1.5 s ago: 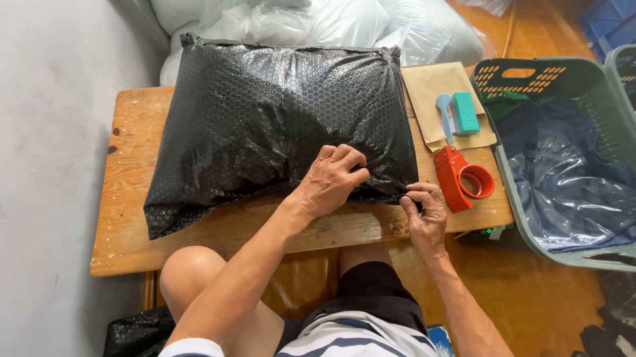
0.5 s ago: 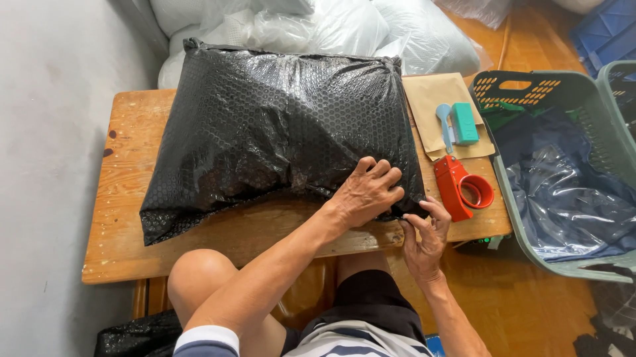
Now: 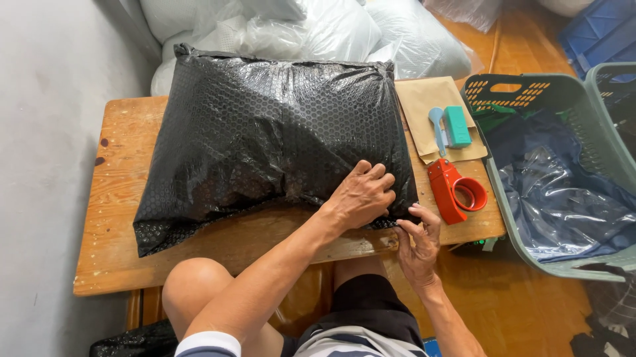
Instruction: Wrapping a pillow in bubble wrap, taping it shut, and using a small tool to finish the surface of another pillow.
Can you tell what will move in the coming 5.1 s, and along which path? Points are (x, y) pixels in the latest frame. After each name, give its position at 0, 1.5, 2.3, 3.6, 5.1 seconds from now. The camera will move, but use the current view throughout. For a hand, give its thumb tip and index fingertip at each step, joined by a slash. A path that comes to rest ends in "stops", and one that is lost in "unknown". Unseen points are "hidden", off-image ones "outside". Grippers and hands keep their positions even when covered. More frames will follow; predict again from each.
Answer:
black bubble-wrapped pillow: (278, 137) (277, 140) (291, 137) (309, 136) (301, 136)
left hand: (386, 211)/(382, 198) (346, 199)/(373, 188) (390, 220)/(390, 206) (409, 211)/(407, 212) (401, 214)/(398, 210)
right hand: (396, 225)/(397, 220) (399, 217)/(402, 216) (404, 210)/(407, 211) (410, 212)/(408, 213) (450, 237)/(481, 223)

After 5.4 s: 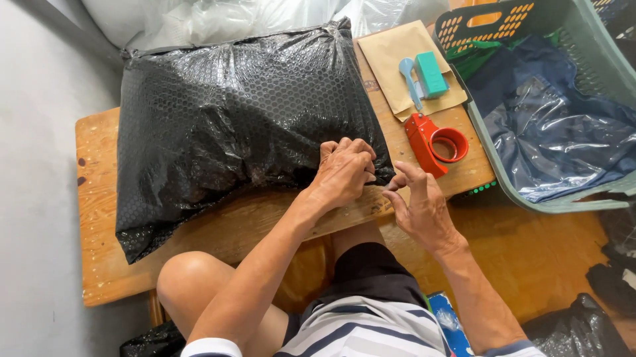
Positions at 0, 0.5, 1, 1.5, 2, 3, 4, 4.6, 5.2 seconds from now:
left hand: (372, 180)/(369, 175) (370, 176)/(369, 173) (371, 185)/(367, 173) (369, 179)/(365, 174) (369, 180)/(366, 177) (368, 169)/(368, 146) (374, 157)/(364, 144) (370, 145)/(363, 143) (148, 151)/(126, 172)
right hand: (383, 191)/(396, 163) (372, 183)/(381, 155) (373, 176)/(385, 149) (372, 182)/(387, 167) (373, 179)/(375, 170) (377, 168)/(395, 164) (375, 161)/(382, 159) (379, 171)/(384, 161) (387, 111)/(397, 116)

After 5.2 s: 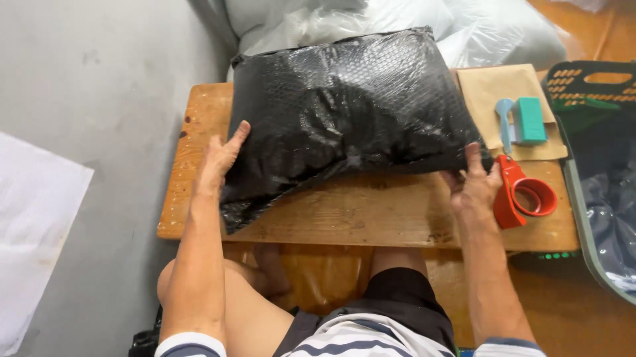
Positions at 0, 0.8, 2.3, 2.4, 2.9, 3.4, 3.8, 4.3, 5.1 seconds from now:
left hand: (250, 122)/(224, 135) (303, 245)/(273, 232) (312, 221)/(274, 206) (319, 229)/(276, 212) (311, 227)/(282, 211) (311, 223)/(286, 214) (309, 225)/(292, 219) (314, 215)/(291, 212) (317, 224)/(307, 206)
right hand: (474, 142)/(483, 150) (344, 231)/(332, 226) (323, 244)/(326, 250) (324, 244)/(327, 250) (323, 241)/(327, 249) (321, 232)/(327, 239) (316, 222)/(318, 225) (330, 227)/(327, 222) (324, 220)/(325, 226)

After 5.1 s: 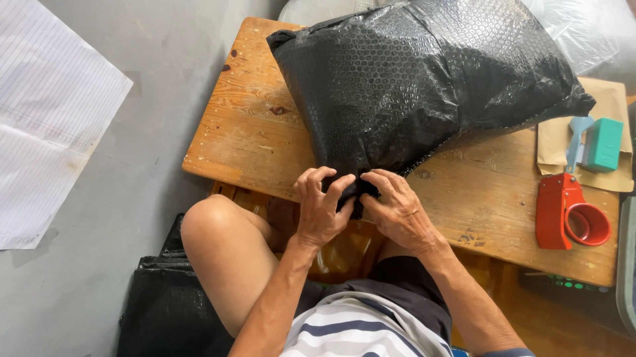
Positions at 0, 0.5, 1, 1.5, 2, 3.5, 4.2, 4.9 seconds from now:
black bubble-wrapped pillow: (419, 77) (420, 76) (423, 77) (420, 76) (413, 79) (404, 82) (405, 81) (415, 78)
left hand: (352, 199)/(352, 178) (360, 191)/(362, 179) (362, 184)/(373, 171) (348, 194)/(344, 185) (339, 199)/(343, 192) (340, 198)/(341, 189) (338, 203)/(329, 189) (346, 203)/(296, 164)
right hand: (367, 197)/(366, 203) (369, 197)/(367, 203) (368, 200)/(366, 204) (356, 198)/(356, 201) (343, 192)/(348, 194) (343, 197)/(340, 183) (344, 207)/(340, 194) (361, 220)/(361, 221)

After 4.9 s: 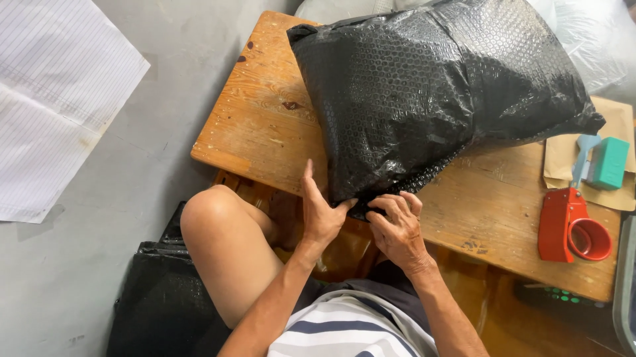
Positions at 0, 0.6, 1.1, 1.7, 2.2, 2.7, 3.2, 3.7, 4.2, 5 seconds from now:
black bubble-wrapped pillow: (435, 81) (435, 80) (434, 79) (434, 83) (431, 83) (431, 86) (435, 91) (427, 87) (425, 89) (409, 97)
left hand: (356, 200)/(309, 157) (352, 192)/(331, 167) (356, 202)/(318, 167) (351, 192)/(352, 193) (351, 197)/(350, 194) (349, 189)/(345, 191) (348, 188)/(343, 191) (328, 170)/(322, 176) (328, 173)/(320, 178) (325, 184)/(325, 182)
right hand: (370, 218)/(369, 219) (366, 210)/(369, 220) (367, 210)/(366, 220) (357, 197)/(355, 197) (351, 194)/(356, 178) (351, 182)/(356, 183) (427, 239)/(434, 233) (544, 307)/(540, 305) (528, 291)/(534, 292) (357, 219)/(351, 193)

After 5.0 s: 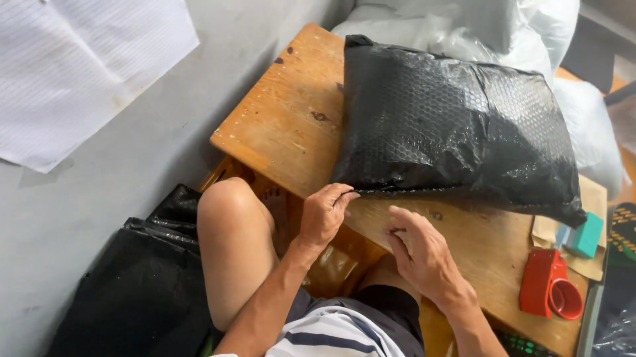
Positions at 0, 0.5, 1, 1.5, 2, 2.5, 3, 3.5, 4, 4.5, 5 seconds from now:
black bubble-wrapped pillow: (457, 134) (434, 125) (427, 132) (428, 132) (436, 133) (453, 132) (456, 131) (455, 131) (453, 131) (452, 128) (458, 126)
left hand: (354, 193)/(354, 191) (347, 185)/(342, 175) (350, 182)/(342, 178) (349, 184)/(340, 177) (352, 184)/(339, 176) (354, 185)/(342, 177) (348, 169)/(335, 166) (341, 179)/(350, 172) (346, 181)/(344, 173) (346, 177)/(330, 166) (347, 162)/(337, 155)
right hand: (386, 233)/(390, 207) (360, 182)/(342, 157) (350, 180)/(324, 164) (350, 180)/(323, 166) (362, 192)/(349, 155) (357, 184)/(359, 179) (356, 184)/(363, 184) (354, 179)/(361, 175) (349, 176)/(359, 171) (346, 166)/(364, 150) (352, 163)/(363, 151)

